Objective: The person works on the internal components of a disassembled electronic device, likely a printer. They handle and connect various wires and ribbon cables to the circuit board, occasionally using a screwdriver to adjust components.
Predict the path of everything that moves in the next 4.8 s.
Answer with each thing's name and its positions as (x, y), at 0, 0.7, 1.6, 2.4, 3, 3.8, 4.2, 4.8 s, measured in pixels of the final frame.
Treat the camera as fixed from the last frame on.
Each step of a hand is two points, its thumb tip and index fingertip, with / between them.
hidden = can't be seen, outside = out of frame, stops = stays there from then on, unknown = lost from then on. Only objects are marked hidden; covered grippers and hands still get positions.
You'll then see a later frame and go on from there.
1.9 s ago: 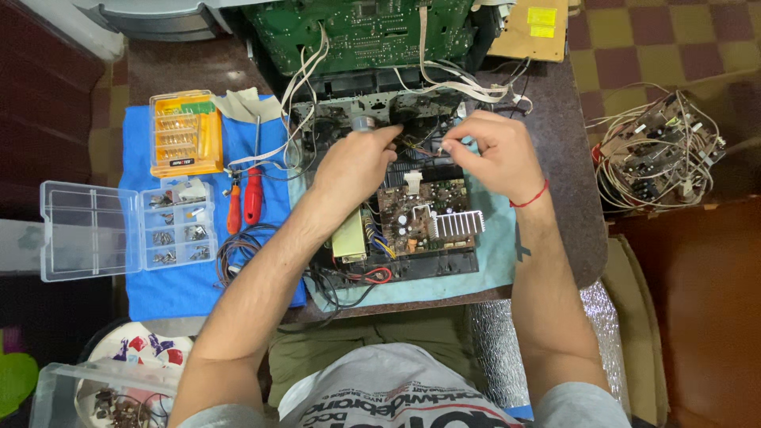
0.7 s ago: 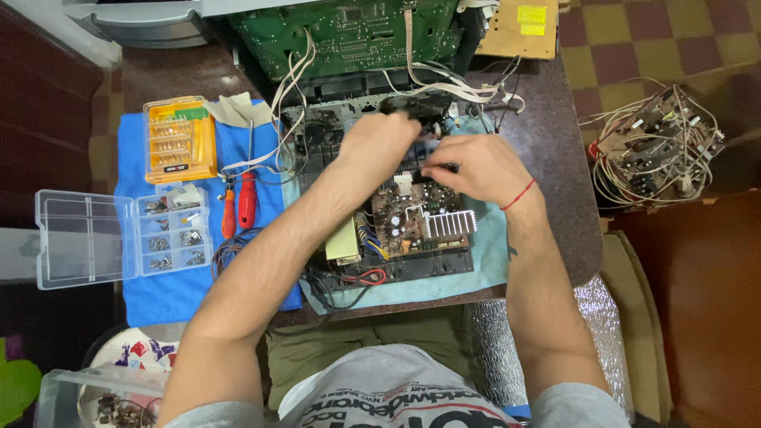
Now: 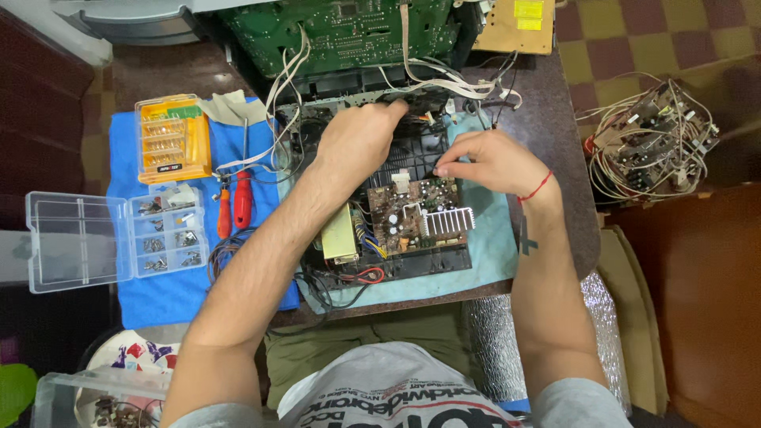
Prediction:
short white ribbon cable with connector: (401, 181) (401, 181) (401, 181) (401, 181) (401, 181) (401, 181) (401, 181) (402, 160)
left hand: (381, 126)/(399, 107) (379, 132)/(399, 113) (378, 136)/(398, 115) (379, 141)/(396, 126) (379, 144)/(395, 127) (383, 148)/(399, 124) (390, 160)/(408, 146) (397, 175)/(408, 172)

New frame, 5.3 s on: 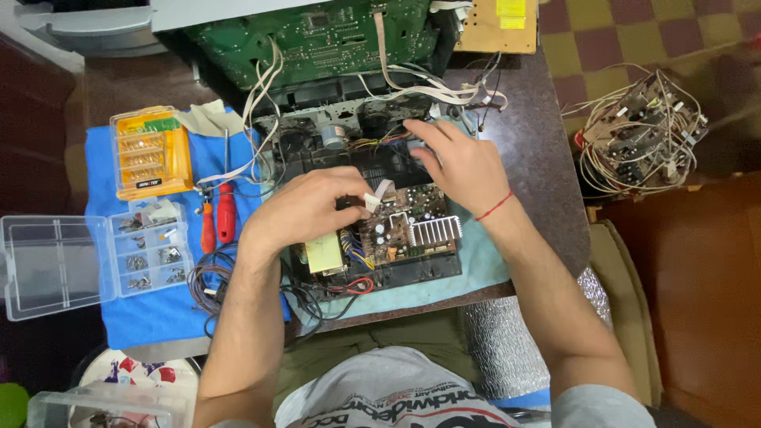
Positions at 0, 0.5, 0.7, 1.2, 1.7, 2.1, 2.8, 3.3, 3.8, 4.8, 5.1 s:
multicolored wire bundle with white plug: (383, 140) (380, 144) (384, 144) (382, 158) (383, 155) (384, 155) (382, 130) (377, 152) (381, 164) (366, 148) (370, 154)
left hand: (360, 210)/(372, 210) (363, 172)/(380, 140) (369, 172)/(383, 128) (374, 169)/(383, 145) (376, 171)/(381, 168) (379, 173)/(385, 158) (370, 165)/(378, 153) (372, 181)/(379, 175) (376, 179)/(380, 169) (371, 193)/(379, 176) (369, 190)/(379, 175)
right hand: (415, 149)/(407, 127) (394, 156)/(400, 152) (397, 147)/(394, 140) (395, 158)/(390, 145) (401, 160)/(402, 148) (403, 174)/(392, 155) (422, 138)/(405, 117) (415, 165)/(408, 161) (400, 182)/(391, 178) (409, 183)/(404, 182) (406, 184)/(405, 182)

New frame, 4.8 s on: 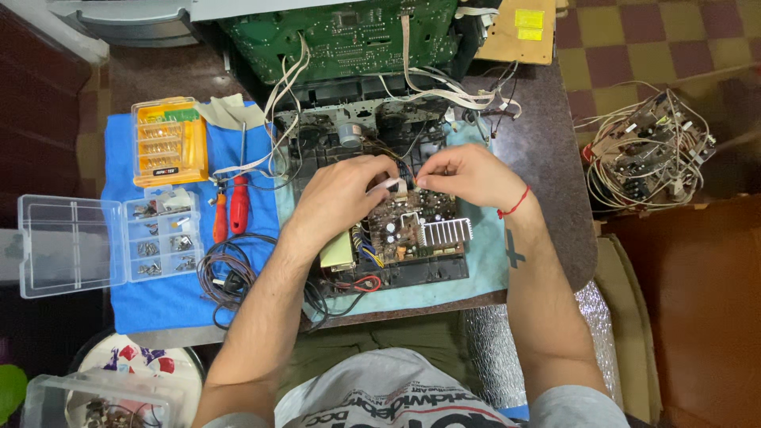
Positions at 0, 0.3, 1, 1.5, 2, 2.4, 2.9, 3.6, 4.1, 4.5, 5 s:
short white ribbon cable with connector: (389, 184) (394, 182) (381, 197) (398, 162) (401, 167) (402, 170) stops
multicolored wire bundle with white plug: (384, 147) (388, 153) (392, 156) (411, 166) hidden hidden hidden (381, 146) stops
left hand: (386, 192)/(394, 175) (384, 188)/(394, 175) (383, 179)/(396, 174) (387, 176)/(401, 173) (383, 167)/(393, 166) (396, 176)/(388, 177) (389, 176)/(385, 179) (383, 191)/(383, 184) (376, 188)/(375, 182) (386, 196)/(387, 181) (389, 200)/(391, 180)
right hand: (423, 185)/(418, 184) (420, 185)/(419, 183) (416, 186)/(411, 182) (421, 174)/(417, 170) (421, 162)/(412, 156) (405, 169)/(406, 159) (405, 188)/(399, 180) (408, 197)/(405, 190) (408, 201)/(405, 194) (407, 199)/(403, 194) (413, 196)/(408, 192)

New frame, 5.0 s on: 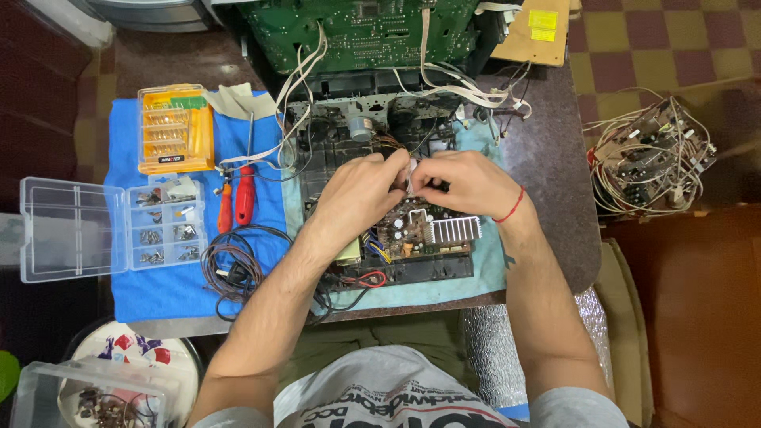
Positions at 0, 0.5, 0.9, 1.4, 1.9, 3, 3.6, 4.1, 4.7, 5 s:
short white ribbon cable with connector: (410, 170) (411, 171) (412, 170) (411, 168) (412, 165) (413, 157) (409, 178) (406, 194) stops
left hand: (398, 196)/(401, 176) (394, 193)/(400, 177) (393, 195)/(399, 178) (395, 193)/(399, 180) (399, 194)/(399, 184) (412, 166)/(406, 137) (405, 191)/(411, 162) (407, 200)/(405, 194) stops
right hand: (423, 193)/(418, 188) (428, 192)/(423, 190) (424, 193)/(420, 191) (422, 193)/(417, 192) (422, 187)/(412, 187) (422, 167)/(432, 140) (422, 182)/(417, 176) (417, 190)/(410, 186) (421, 194)/(426, 190) (421, 192)/(424, 189)

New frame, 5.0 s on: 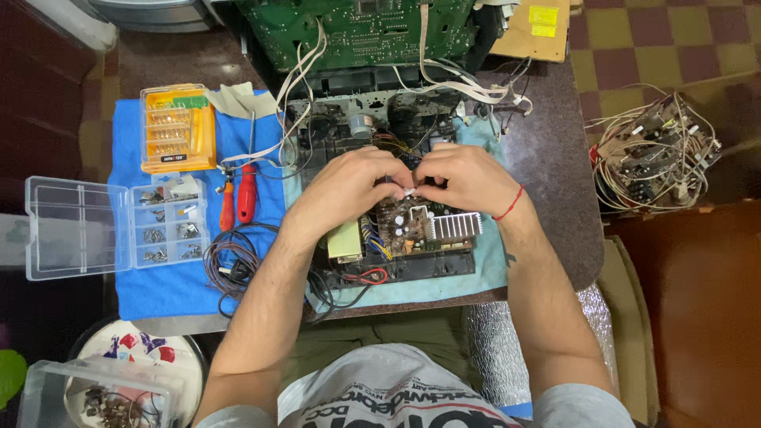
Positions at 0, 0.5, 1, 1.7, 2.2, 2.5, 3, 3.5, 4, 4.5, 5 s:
short white ribbon cable with connector: (409, 193) (407, 192) (408, 162) (409, 161) (410, 170) (408, 169) (393, 185) (393, 147) (396, 161) (390, 171) (391, 176)
thin gray cable: (298, 170) (298, 170) (298, 170) (298, 170) (298, 170) (298, 170) (298, 170) (298, 170) (298, 170) (298, 170) (263, 176)
left hand: (406, 194)/(405, 191) (404, 195)/(402, 191) (407, 178)/(413, 135) (402, 142)/(396, 135) (393, 151)/(390, 144) (382, 186)/(380, 176) (373, 166)/(376, 150) (209, 149)/(217, 131) (233, 163)/(245, 146) (209, 186)/(217, 158) (224, 163)/(227, 154)
right hand: (421, 189)/(425, 186) (420, 189)/(425, 186) (416, 152)/(408, 144) (429, 167)/(421, 141) (468, 169)/(460, 162) (511, 129)/(503, 124) (422, 175)/(410, 165) (395, 145)/(391, 134) (396, 154)/(415, 165) (397, 169)/(395, 165) (401, 178)/(397, 176)

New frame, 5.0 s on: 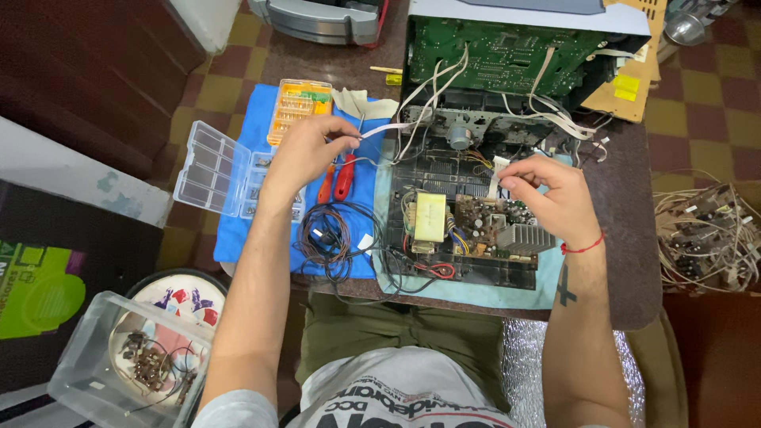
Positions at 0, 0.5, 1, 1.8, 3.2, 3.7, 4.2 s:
short white ribbon cable with connector: (497, 176) (499, 169) (505, 167) (506, 170) (511, 186) (506, 177) (497, 168)
long white ribbon cable: (396, 126) (410, 111) (411, 123) (405, 134) stops
thin gray cable: (375, 162) (391, 176) (384, 162) (475, 187) (514, 172) (501, 166) (499, 161)
left hand: (356, 141)/(361, 135) (394, 157)/(394, 148) (367, 150)/(360, 131) (480, 175)/(470, 167) (507, 187)/(505, 191) (492, 177)/(494, 184) (485, 157)/(488, 155)
right hand: (504, 180)/(501, 178) (508, 178)/(500, 166) (507, 187)/(497, 172) (496, 201)/(487, 190) (549, 182)/(544, 176) (541, 184)/(534, 182) (544, 183)/(537, 180)

